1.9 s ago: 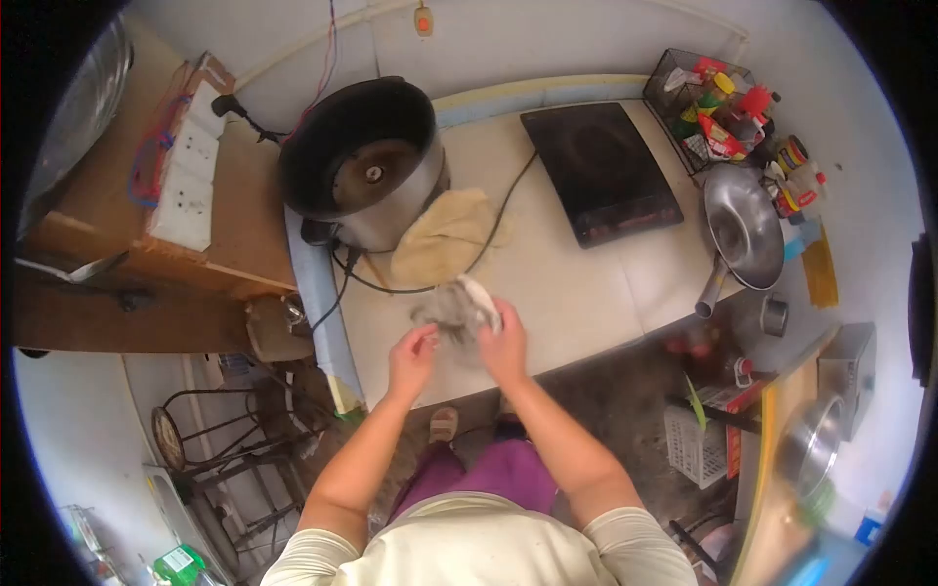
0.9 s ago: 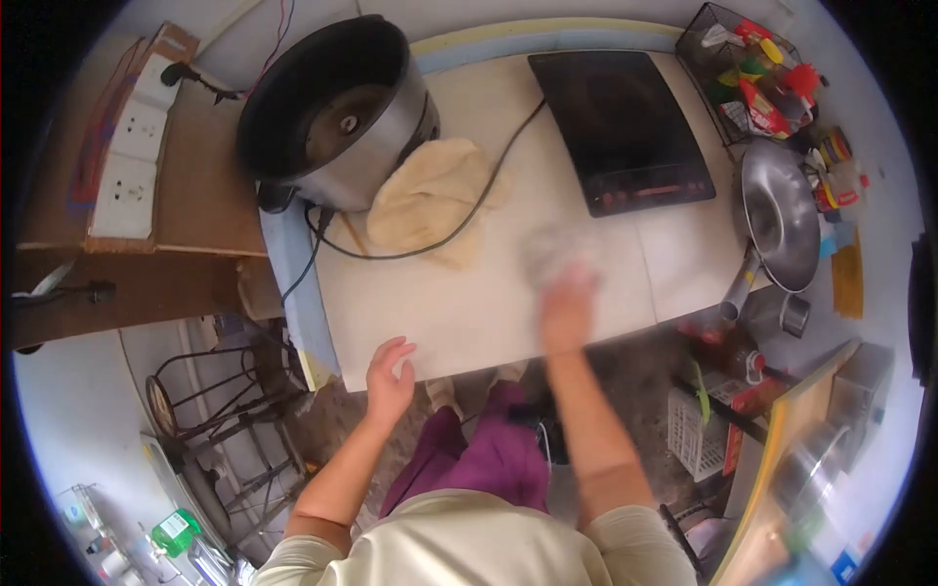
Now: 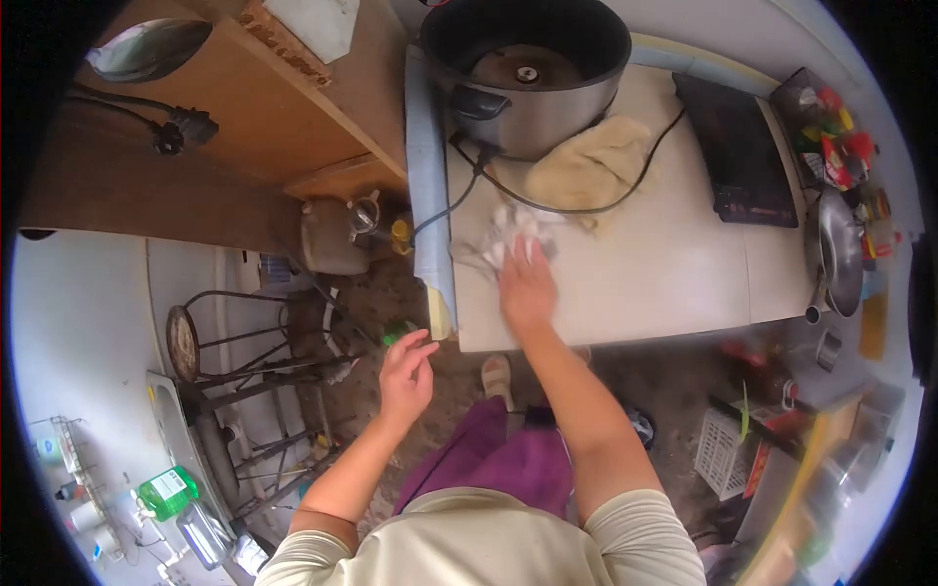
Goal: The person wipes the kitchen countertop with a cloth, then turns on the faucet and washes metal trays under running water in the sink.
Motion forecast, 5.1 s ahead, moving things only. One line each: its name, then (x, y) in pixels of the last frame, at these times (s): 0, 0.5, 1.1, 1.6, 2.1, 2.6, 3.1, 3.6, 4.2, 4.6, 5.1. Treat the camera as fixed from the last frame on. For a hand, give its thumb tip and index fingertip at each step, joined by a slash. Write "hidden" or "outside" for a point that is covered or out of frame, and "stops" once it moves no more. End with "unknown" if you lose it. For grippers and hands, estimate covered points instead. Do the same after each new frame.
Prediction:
gray-white wiping cloth: (510, 242) (474, 314) (494, 281) (690, 230) (711, 235) stops
black induction cooker power cord: (607, 207) (607, 207) (607, 207) (607, 207) (613, 207) (649, 236) (697, 245) (772, 290) (820, 193) (790, 152) (850, 201)
left hand: (425, 359)/(435, 347) (407, 371)/(417, 361) (492, 316)/(502, 304) (522, 214)/(522, 199) (484, 190)/(468, 186) (490, 189)/(480, 180) (585, 201)/(580, 196) (721, 288)/(720, 276) (772, 228)/(782, 200) (684, 171)/(696, 144) (674, 182)/(683, 165)
right hand: (504, 273)/(510, 246) (479, 352)/(471, 337) (520, 291)/(499, 273) (706, 251)/(699, 228) (622, 197)/(624, 172) (638, 243)/(657, 235) (668, 270)/(664, 254) (761, 316)/(755, 314) (806, 188)/(803, 182) (783, 167)/(796, 158) (662, 181)/(669, 154)

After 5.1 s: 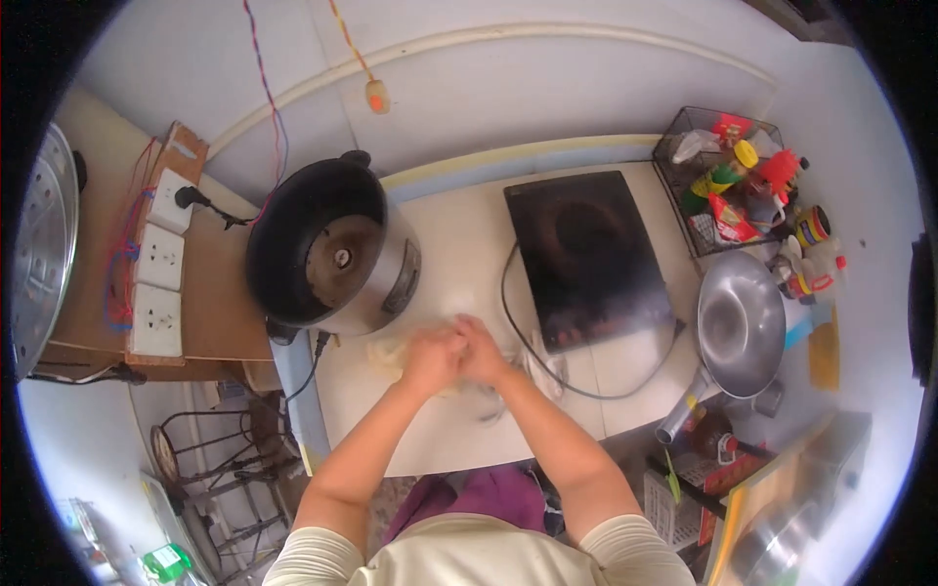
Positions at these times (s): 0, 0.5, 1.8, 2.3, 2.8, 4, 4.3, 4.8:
gray-white wiping cloth: (513, 381) (513, 381) (513, 381) (494, 386) (431, 328) (462, 426) (464, 325) (443, 463)
pale yellow cloth: (403, 352) (446, 334) (573, 288) stops
black and silver rice cooker: (331, 249) (329, 246) (356, 369) (358, 368) (344, 369) (337, 355) stops
left hand: (452, 355)/(464, 333) (372, 296)/(358, 293) (433, 412)/(413, 378) (437, 410)/(419, 369) (423, 417)/(405, 367) (408, 392)/(388, 343) (408, 393)/(390, 343) (375, 418)/(364, 391)
right hand: (451, 349)/(455, 321) (463, 316)/(477, 297) (535, 373)/(543, 350) (500, 388)/(501, 375) (423, 315)/(410, 306) (462, 440)/(446, 427) (465, 353)/(458, 329) (453, 458)/(436, 439)

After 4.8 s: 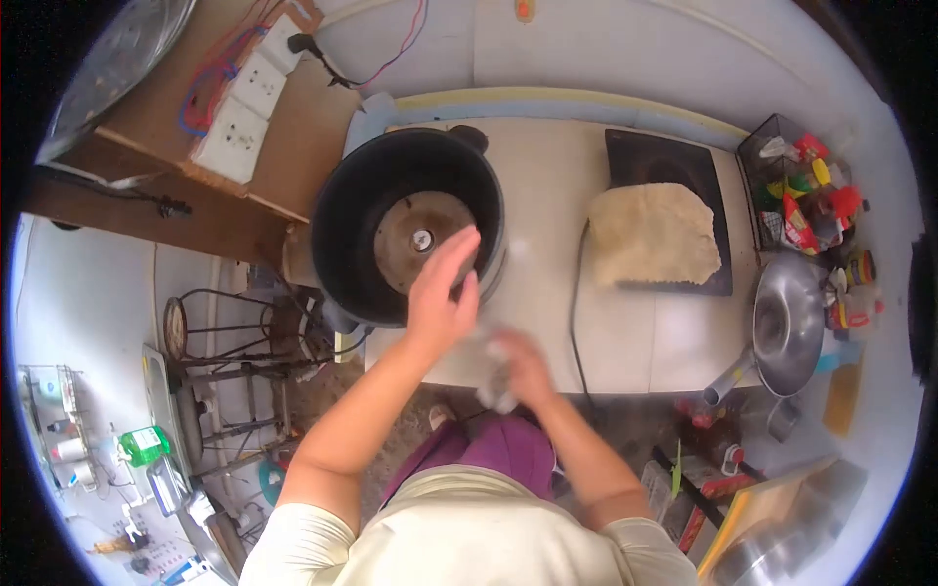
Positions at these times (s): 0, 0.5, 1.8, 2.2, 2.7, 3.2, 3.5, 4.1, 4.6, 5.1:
gray-white wiping cloth: (495, 369) (412, 376) (251, 482) (285, 500) (296, 515) (353, 543) (431, 538) (501, 559) (510, 521) hidden
left hand: (468, 277)/(471, 238) (335, 448)/(339, 438) (238, 503)/(236, 495) (265, 497)/(261, 492) (290, 502)/(287, 497) (327, 516)/(348, 513) (408, 527)/(425, 520) (492, 551)/(488, 534) (450, 538)/(453, 529) (296, 559)/(277, 535)
right hand: (507, 367)/(497, 340) (416, 378)/(405, 354) (265, 450)/(262, 428) (284, 485)/(275, 465) (294, 498)/(300, 492) (359, 550)/(364, 523) (437, 548)/(445, 533) (509, 563)/(522, 551) (522, 529)/(537, 519) (292, 557)/(285, 538)

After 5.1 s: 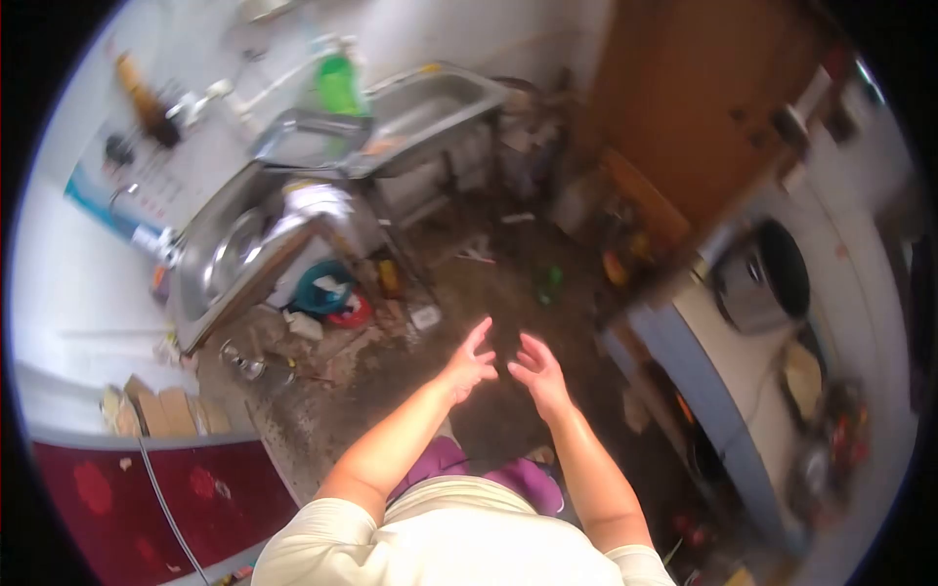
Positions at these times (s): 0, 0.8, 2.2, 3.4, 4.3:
rectangular metal tray: (312, 139) (312, 139) (310, 140) (215, 243) (228, 224)
rectangular metal tray: (312, 145) (312, 145) (311, 144) (217, 245) (229, 226)
left hand: (491, 372)/(488, 327) (207, 273)/(207, 264) (265, 143)/(274, 144) (167, 232)/(176, 233) (162, 224)/(170, 221)
right hand: (512, 365)/(522, 339) (229, 245)/(232, 244) (336, 142)/(356, 129) (229, 219)/(226, 205) (220, 258)/(220, 259)

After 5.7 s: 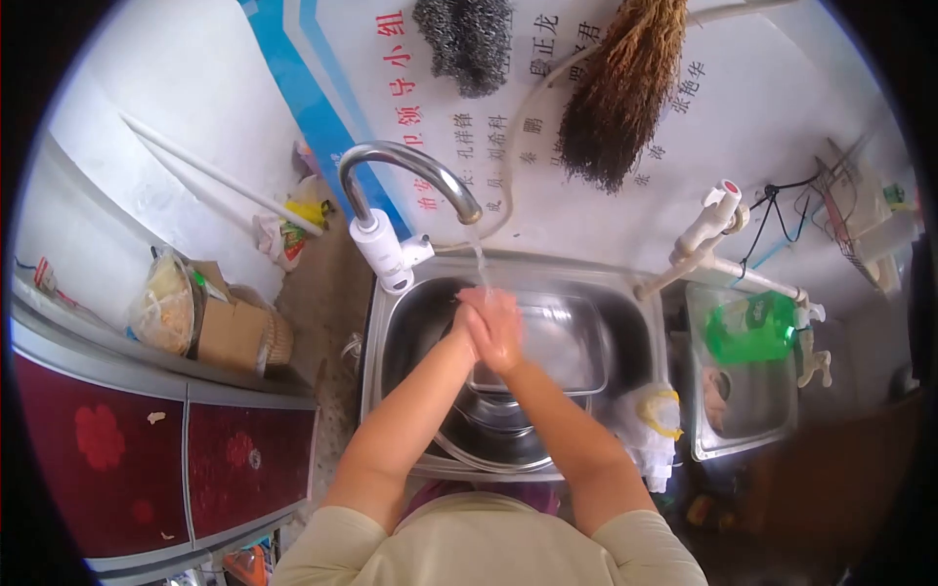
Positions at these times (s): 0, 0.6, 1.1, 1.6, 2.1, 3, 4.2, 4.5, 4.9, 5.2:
rectangular metal tray: (542, 343) (542, 344) (489, 341) (511, 344) (515, 345) (520, 344) (516, 331) (506, 326) (507, 325) (515, 332)
rectangular metal tray: (542, 347) (552, 349) (586, 353) stops
dark steel wool scrubber: hidden hidden (609, 325) (463, 323) (499, 338) (478, 373) (495, 366) (544, 328) (529, 322) (549, 297)
left hand: (480, 283)/(508, 299) (486, 323)/(494, 301) (427, 325)/(420, 298) (454, 325)/(447, 305) (459, 319)/(451, 305) (461, 318)/(453, 302) (453, 332)/(455, 327) (447, 331)/(444, 320) (451, 336)/(449, 315) (466, 358)/(464, 327)
right hand: (458, 316)/(460, 308) (601, 338)/(602, 329) (605, 337)/(615, 324) (452, 355)/(449, 332) (487, 357)/(486, 338) (483, 395)/(477, 385) (496, 384)/(496, 377) (538, 329)/(545, 319) (523, 332)/(531, 309) (535, 302)/(540, 277)

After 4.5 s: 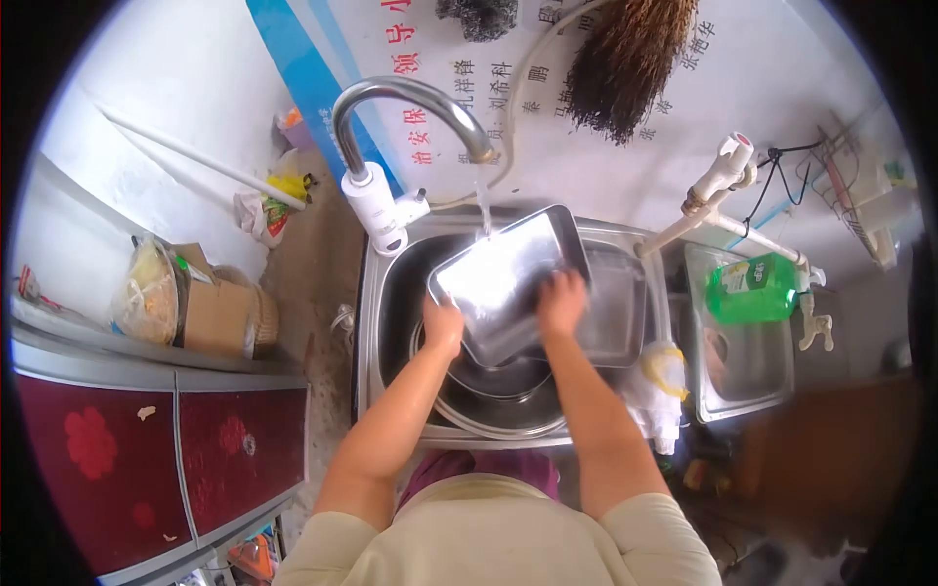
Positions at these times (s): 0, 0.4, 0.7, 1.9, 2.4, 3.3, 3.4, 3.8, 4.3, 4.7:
rectangular metal tray: (509, 284) (508, 284) (516, 290) (536, 302) (519, 310) (513, 300) (517, 300) (522, 291) (528, 284) (539, 281)
dark steel wool scrubber: (545, 287) (530, 281) (550, 255) (461, 288) (539, 253) (578, 246) (586, 256) (561, 298) (487, 326) (505, 326)
left hand: (444, 293)/(440, 282) (449, 299)/(445, 276) (466, 320)/(462, 288) (470, 334)/(462, 291) (462, 321)/(459, 282) (451, 306)/(450, 260) (456, 305)/(455, 261) (462, 301)/(454, 262) (472, 276)/(476, 271) (478, 275)/(484, 275)
right hand: (539, 288)/(546, 277) (524, 291)/(532, 267) (536, 260)/(540, 234) (464, 308)/(445, 287) (526, 256)/(525, 231) (571, 249)/(587, 238) (576, 256)/(595, 251) (559, 298)/(585, 290) (476, 348)/(486, 315) (507, 333)/(506, 314)

